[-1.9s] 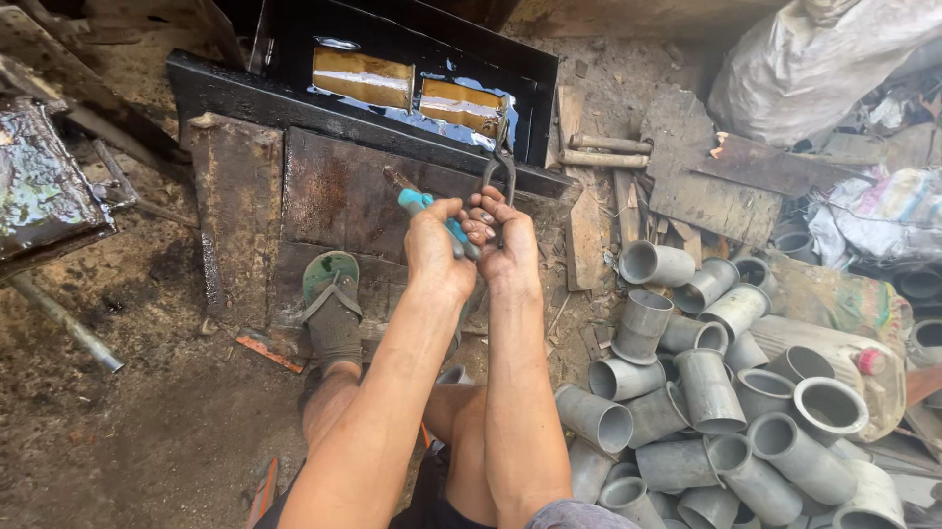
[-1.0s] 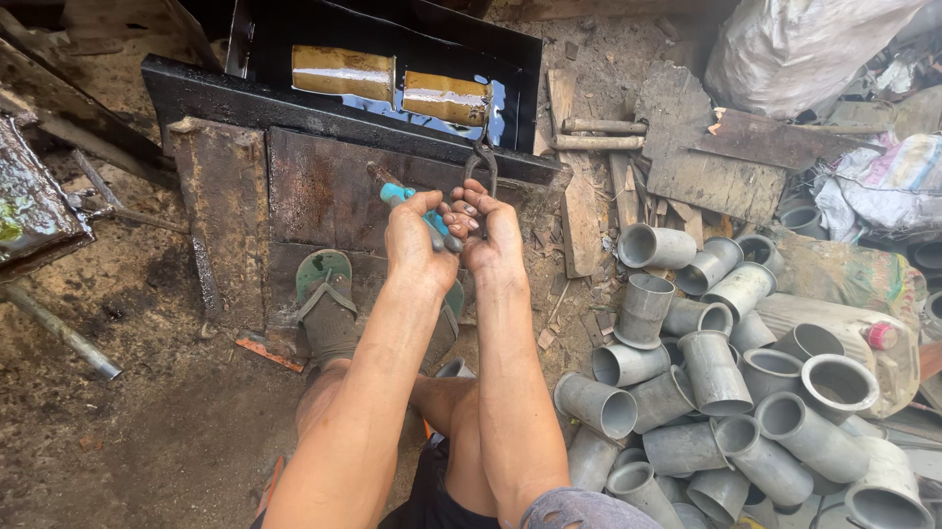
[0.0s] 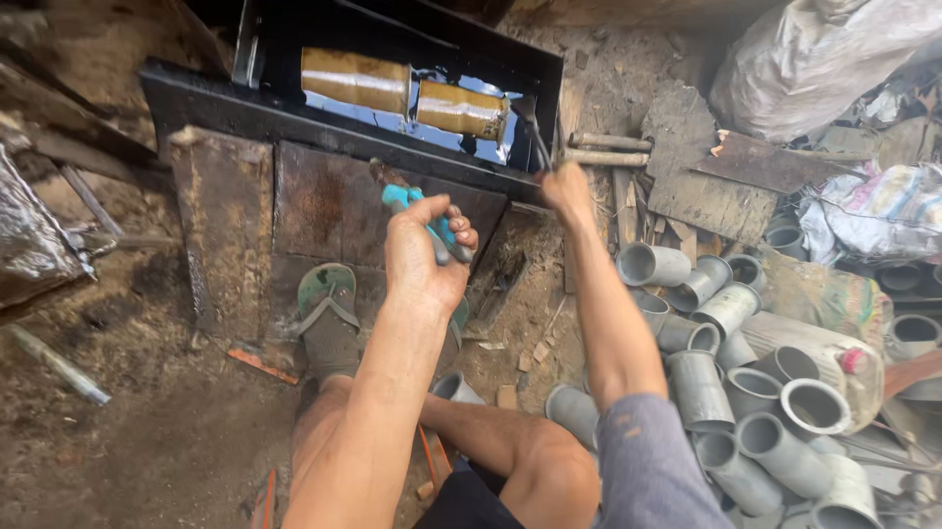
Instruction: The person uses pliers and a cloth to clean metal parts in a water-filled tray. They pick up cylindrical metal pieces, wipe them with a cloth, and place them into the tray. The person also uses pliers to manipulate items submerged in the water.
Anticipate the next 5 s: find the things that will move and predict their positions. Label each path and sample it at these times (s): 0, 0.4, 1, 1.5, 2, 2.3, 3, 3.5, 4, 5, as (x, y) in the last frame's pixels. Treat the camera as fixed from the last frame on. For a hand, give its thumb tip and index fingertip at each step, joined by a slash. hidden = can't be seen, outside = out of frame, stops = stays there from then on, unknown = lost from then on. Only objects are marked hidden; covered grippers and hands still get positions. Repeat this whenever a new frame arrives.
teal-handled pliers: (412, 206) (409, 191) (408, 195) (391, 193) (379, 187) (382, 194) (370, 193) (374, 192) (364, 196) (377, 190)
long black metal tongs: (539, 144) (519, 125) (506, 120) (529, 98) (419, 90) (410, 92) (400, 89) (387, 92) (505, 109) (521, 127)
yellowish slit pipe piece: (461, 110) (461, 110) (448, 101) (442, 98) (389, 65) (389, 65) (389, 65) (389, 65) (416, 92) (427, 95)
yellowish slit pipe piece: (355, 79) (355, 79) (355, 79) (355, 79) (346, 74) (332, 70) (306, 63) (292, 66) (298, 60) (298, 60)
left hand: (442, 200)/(437, 204) (439, 185)/(434, 192) (439, 193)/(435, 199) (420, 186)/(414, 192) (409, 180)/(404, 186) (412, 187)/(409, 194) (398, 185)/(395, 191) (402, 186)/(398, 191) (392, 187)/(389, 192) (404, 184)/(399, 189)
right hand: (547, 179)/(542, 179) (532, 144)/(537, 142) (524, 136)/(523, 136) (546, 119)/(547, 119) (427, 113)/(445, 105) (431, 107)/(434, 109) (424, 103)/(425, 102) (406, 102)/(411, 103) (526, 128)/(529, 124) (540, 154)/(536, 160)

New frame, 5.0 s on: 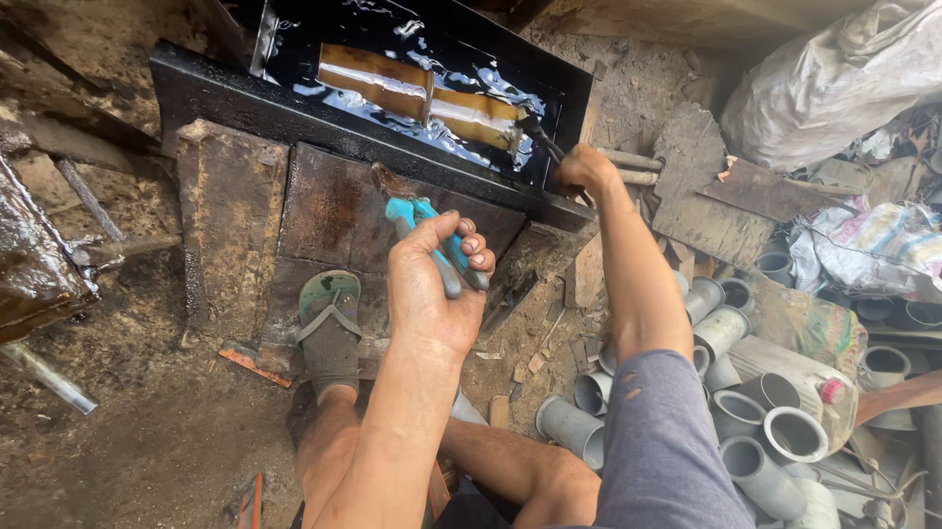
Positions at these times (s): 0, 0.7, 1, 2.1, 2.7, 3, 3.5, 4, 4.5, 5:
teal-handled pliers: (419, 220) (420, 227) (421, 224) (434, 227) (407, 227) (414, 224) (452, 232) (445, 231) (426, 229) (415, 214)
long black metal tongs: (546, 143) (590, 105) (517, 66) (429, 65) (473, 134) (462, 107) (447, 103) (454, 106) (434, 109) (531, 84)
yellowish slit pipe piece: (475, 119) (484, 90) (427, 36) (354, 27) (338, 79) (362, 82) (357, 76) (352, 70) stops
left hand: (450, 218)/(443, 220) (450, 223)/(444, 228) (453, 223)/(445, 227) (465, 225)/(457, 231) (439, 222)/(436, 229) (447, 221)/(442, 228) (483, 233)/(476, 237) (476, 231)/(470, 235) (457, 228)/(452, 232) (467, 240)/(441, 215)
right hand: (563, 172)/(557, 177) (597, 162)/(582, 155) (532, 116)/(517, 107) (441, 106)/(427, 109) (491, 164)/(480, 169) (495, 136)/(496, 139) (481, 131)/(483, 130) (478, 132)/(480, 136) (463, 140)/(471, 141) (568, 138)/(552, 136)

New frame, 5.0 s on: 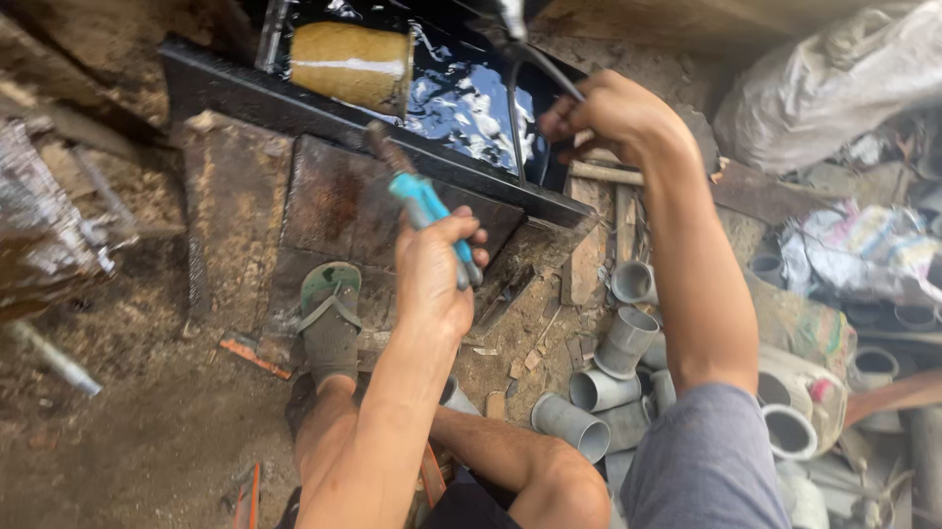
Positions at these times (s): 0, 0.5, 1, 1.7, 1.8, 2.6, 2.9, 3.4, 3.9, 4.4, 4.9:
teal-handled pliers: (419, 198) (488, 207) (458, 189) (420, 189) (419, 187) (375, 203) (399, 208) (442, 192) (441, 178) (432, 191) (449, 183)
long black metal tongs: (531, 76) (507, 115) (444, 118) (439, 113) (434, 106) (457, 113) (500, 135) (525, 191) (521, 204) (528, 201) (532, 210)
yellowish slit pipe piece: (350, 68) (350, 68) (350, 68) (365, 53) (367, 51) (400, 62) (440, 89) (462, 137) (481, 128) (493, 133) (507, 133)
left hand: (469, 224)/(444, 200) (522, 244)/(500, 210) (496, 225)/(477, 188) (459, 225)/(436, 202) (458, 227)/(435, 202) (413, 210)/(398, 198) (435, 222)/(428, 210) (463, 210)/(458, 191) (462, 199)/(459, 183) (454, 214)/(447, 201) (461, 217)/(461, 187)
right hand: (566, 129)/(551, 127) (523, 198)/(510, 188) (481, 151)/(481, 151) (466, 144)/(467, 145) (466, 148)/(467, 143) (487, 153)/(470, 153) (515, 172)/(499, 171) (535, 237)/(523, 228) (528, 260)/(516, 247) (538, 257)/(526, 244) (544, 267)/(534, 258)

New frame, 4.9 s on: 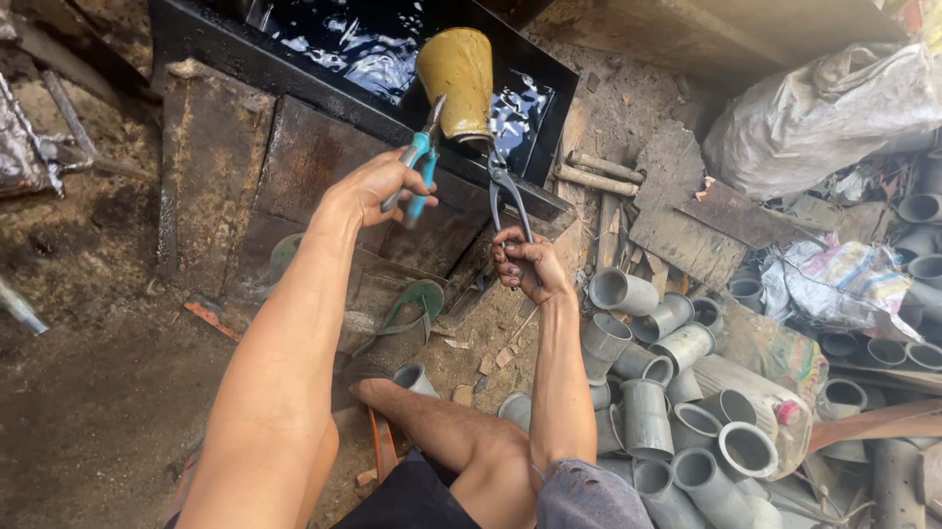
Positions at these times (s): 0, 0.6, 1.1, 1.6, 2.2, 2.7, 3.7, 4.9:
teal-handled pliers: (421, 154) (437, 155) (424, 170) (421, 174) (416, 153) (335, 170) (350, 209) (377, 223)
long black metal tongs: (503, 193) (504, 201) (495, 233) (476, 230) (482, 216) (430, 227) (454, 242) (402, 236)
yellowish slit pipe piece: (458, 81) (498, 102) (486, 117) (476, 125) (479, 119) (424, 145) (394, 239) (390, 238)
left hand: (429, 188)/(434, 161) (446, 181)/(445, 178) (439, 194)/(435, 188) (437, 202)/(432, 183) (406, 185)/(402, 154) (326, 208)/(324, 183) (362, 239)/(362, 217) (391, 251)/(394, 247)
right hand: (510, 250)/(501, 241) (505, 250)/(495, 239) (493, 277)/(479, 261) (472, 281)/(460, 267) (489, 281)/(476, 282) (456, 291)/(443, 293) (472, 304)/(462, 301) (380, 287)/(370, 272)

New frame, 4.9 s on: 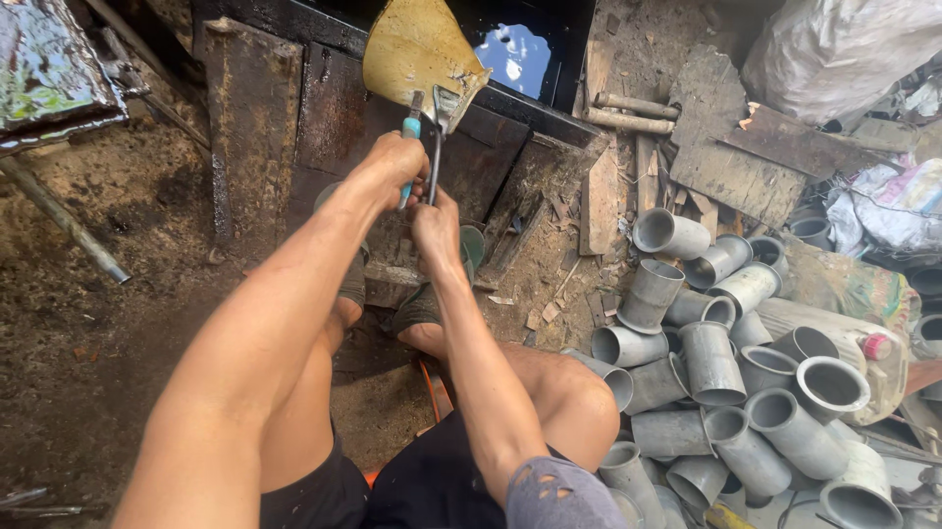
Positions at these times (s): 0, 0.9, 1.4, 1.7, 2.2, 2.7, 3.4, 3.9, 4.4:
teal-handled pliers: (411, 135) (442, 107) (485, 97) (476, 64) (470, 68) (460, 59) (481, 68) (464, 59) (451, 53)
long black metal tongs: (436, 154) outside (503, 41) (490, 26) (477, 30) (498, 22) (518, 51) (516, 39) (507, 53)
yellowish slit pipe piece: (422, 56) outside (426, 1) outside outside outside (458, 12) outside (444, 23)
left hand: (427, 163)/(429, 160) (473, 129)/(459, 111) (519, 118)/(505, 103) (516, 88)/(495, 67) (513, 87)/(492, 71) (503, 78)/(481, 63) (523, 89)/(501, 70) (506, 75)/(485, 59) (489, 70)/(467, 57)
right hand: (420, 208)/(409, 195) (513, 30)/(508, 29) (505, 49)/(509, 43) (492, 32)/(491, 28) (471, 37)/(483, 43) (500, 24)/(503, 18) (528, 84)/(530, 71) (520, 75)/(521, 70) (518, 92)/(519, 92)

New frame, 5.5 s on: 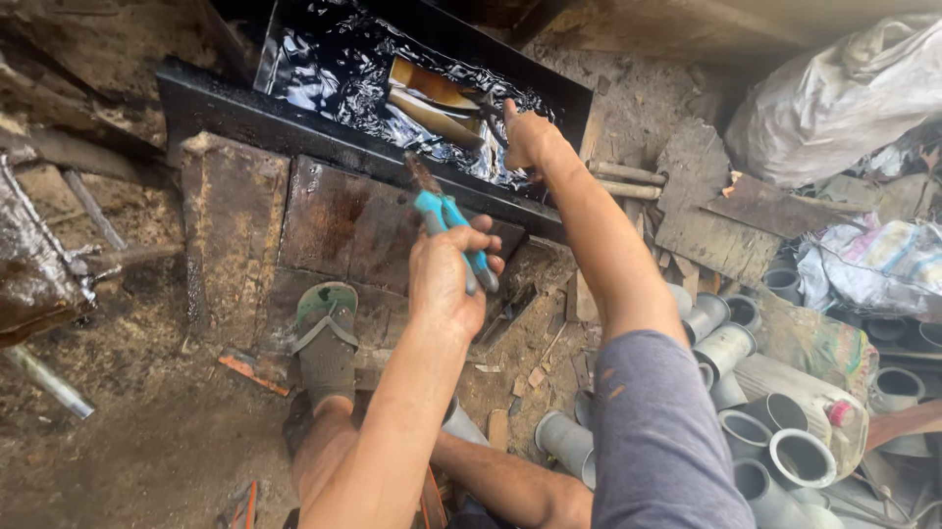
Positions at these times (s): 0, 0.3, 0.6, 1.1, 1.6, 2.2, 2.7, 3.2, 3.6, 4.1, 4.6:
teal-handled pliers: (442, 213) (440, 217) (427, 215) (427, 216) (444, 217) (405, 208) (423, 214) (429, 217) (436, 223) (437, 228) (430, 229)
long black metal tongs: (497, 121) (496, 110) (529, 119) (554, 153) (553, 172) (500, 117) (492, 151) stops
yellowish slit pipe piece: (433, 85) (427, 76) (453, 77) (496, 97) (474, 103) (390, 65) (377, 104) (392, 88) stops
yellowish slit pipe piece: (434, 119) (434, 119) (434, 119) (434, 119) hidden hidden hidden (468, 106) (488, 109) (486, 99) (485, 102)
left hand: (481, 240)/(459, 212) (480, 241)/(458, 215) (471, 239)/(448, 205) (468, 242)/(447, 209) (487, 240)/(464, 211) (453, 233)/(429, 205) (467, 239)/(441, 208) (472, 243)/(450, 213) (476, 250)/(453, 217) (476, 252)/(454, 222) (465, 238)/(456, 230)
right hand: (519, 161)/(518, 105) (522, 116)/(536, 98) (558, 137)/(567, 134) (579, 176)/(586, 184) (583, 200)/(578, 186) (533, 157)/(534, 129) (520, 190)/(521, 162) (517, 177)/(537, 170) (509, 170)/(519, 164) (502, 166)/(515, 154) (510, 163)/(516, 161)

